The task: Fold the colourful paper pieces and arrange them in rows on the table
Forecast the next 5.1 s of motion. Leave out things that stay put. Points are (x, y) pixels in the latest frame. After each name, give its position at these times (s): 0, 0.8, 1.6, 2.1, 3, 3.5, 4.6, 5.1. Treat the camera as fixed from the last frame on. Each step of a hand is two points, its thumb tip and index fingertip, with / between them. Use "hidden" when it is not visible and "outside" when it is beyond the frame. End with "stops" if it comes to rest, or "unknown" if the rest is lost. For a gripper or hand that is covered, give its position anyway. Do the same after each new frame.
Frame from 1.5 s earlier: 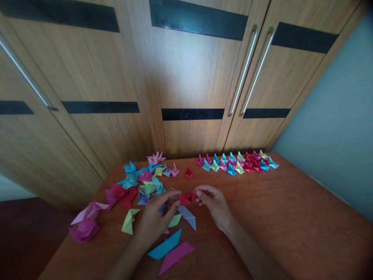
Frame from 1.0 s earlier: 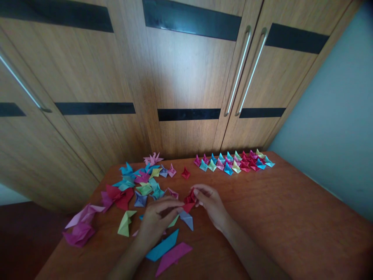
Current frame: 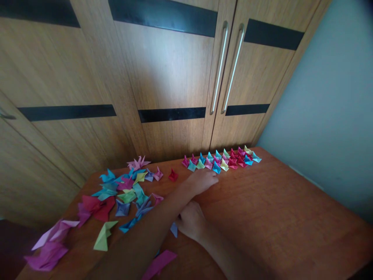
red origami boat: (173, 176) (173, 176) (173, 176) (173, 176) (173, 176) (173, 176) hidden (168, 186)
left hand: (212, 180)/(214, 185) (205, 180)/(206, 177) (211, 176)/(212, 174) (190, 181)/(193, 179) (155, 221)/(161, 217) (154, 223)/(162, 219) (178, 178)/(174, 174) (166, 191)/(171, 177)
right hand: (174, 214)/(170, 212) (174, 212)/(170, 209) (174, 214)/(170, 210) (200, 183)/(202, 185) (209, 179)/(212, 180) (211, 179)/(214, 179) (177, 210)/(173, 213) (177, 209)/(173, 213)

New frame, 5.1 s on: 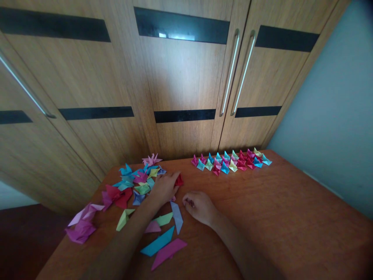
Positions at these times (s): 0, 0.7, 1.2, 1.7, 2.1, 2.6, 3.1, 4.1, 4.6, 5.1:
red origami boat: (179, 181) (180, 180) (211, 174) stops
blue origami boat: (148, 211) (148, 211) (148, 211) (148, 211) (148, 211) (148, 211) (146, 218) (148, 223) (153, 214) (170, 199)
lavender origami flower: hidden hidden hidden hidden hidden (154, 203) (154, 203) (142, 202) (127, 209) (127, 209)
left hand: (177, 186)/(181, 173) (175, 183)/(178, 185) (207, 174)/(207, 177) (207, 174)/(208, 178) (206, 175)/(207, 171) (144, 209)/(142, 194) (152, 221)/(157, 207) (149, 228)/(157, 223) (154, 223)/(157, 220) (167, 209)/(172, 206)
right hand: (187, 202)/(183, 205) (187, 202)/(183, 205) (187, 202)/(184, 205) (188, 203)/(187, 206) (188, 203)/(185, 206) (172, 225)/(168, 196) (171, 215)/(168, 193) (160, 197)/(153, 192) (182, 207)/(175, 205) (174, 215)/(168, 214)

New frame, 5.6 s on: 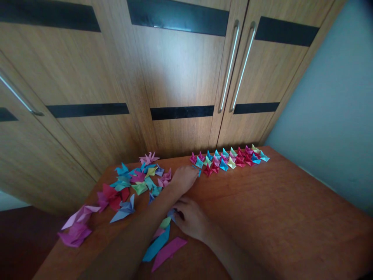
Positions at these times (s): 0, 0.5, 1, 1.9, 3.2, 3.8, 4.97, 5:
left hand: (197, 175)/(196, 177) (201, 176)/(201, 178) (199, 177)/(199, 178) (202, 175)/(199, 176) (203, 176)/(202, 175) (136, 193)/(131, 183) (147, 210)/(156, 209) (148, 210)/(156, 210)
right hand: (175, 214)/(167, 213) (175, 214)/(169, 213) (175, 215)/(168, 212) (175, 215)/(169, 212) (174, 215)/(168, 212) (186, 202)/(179, 192) (180, 214)/(171, 201) (180, 215)/(172, 202)

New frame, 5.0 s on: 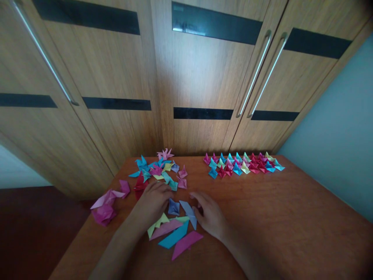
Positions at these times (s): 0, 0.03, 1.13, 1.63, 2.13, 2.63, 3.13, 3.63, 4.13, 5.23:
purple origami boat: (174, 208) (174, 208) (182, 207) (183, 200) (207, 186) (224, 181) stops
light green origami boat: (164, 182) (164, 182) (164, 182) (164, 182) (164, 182) (164, 182) (164, 182) (164, 182) hidden (163, 192)
left hand: (167, 200)/(175, 201) (168, 200)/(175, 201) (170, 207)/(179, 209) (174, 203)/(178, 206) (201, 191)/(204, 191) (222, 182)/(221, 185) (222, 182)/(222, 185) (219, 181)/(220, 183) (169, 180)/(175, 174) (157, 191)/(161, 192)
right hand: (196, 208)/(189, 195) (197, 209)/(190, 196) (199, 210)/(190, 204) (201, 205)/(196, 205) (197, 210)/(192, 210) (198, 212)/(194, 212) (197, 212)/(195, 213) (198, 212)/(194, 211) (201, 201)/(196, 200) (201, 193)/(195, 192)

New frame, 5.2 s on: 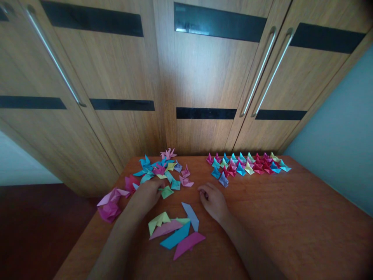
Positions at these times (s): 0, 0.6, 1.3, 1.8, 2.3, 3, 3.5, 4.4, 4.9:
light green origami boat: (166, 191) (175, 188) (196, 195) (216, 182) (235, 180) stops
left hand: (160, 190)/(164, 191) (169, 188)/(171, 190) (190, 198)/(193, 198) (211, 185)/(214, 185) (235, 181)/(234, 185) (235, 182)/(234, 184) (239, 182)/(236, 180) (174, 191)/(178, 191) (171, 194)/(176, 195)
right hand: (203, 192)/(198, 192) (202, 192)/(198, 192) (204, 188)/(200, 192) (199, 201)/(193, 198) (198, 200)/(197, 200) (198, 197)/(196, 198) (198, 200)/(194, 198) (192, 198)/(188, 195) (183, 192)/(179, 182)

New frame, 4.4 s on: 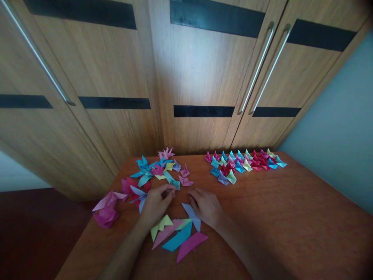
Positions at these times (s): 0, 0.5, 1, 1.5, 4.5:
mint origami boat: (175, 184) (175, 184) (175, 186) (177, 190) (241, 175)
left hand: (174, 192)/(178, 192) (171, 195)/(176, 196) (168, 188)/(177, 176) (169, 194)/(177, 190) (227, 172)/(227, 173)
right hand: (193, 198)/(188, 195) (183, 192)/(178, 182) (192, 197)/(187, 195) (197, 198)/(190, 192) unknown

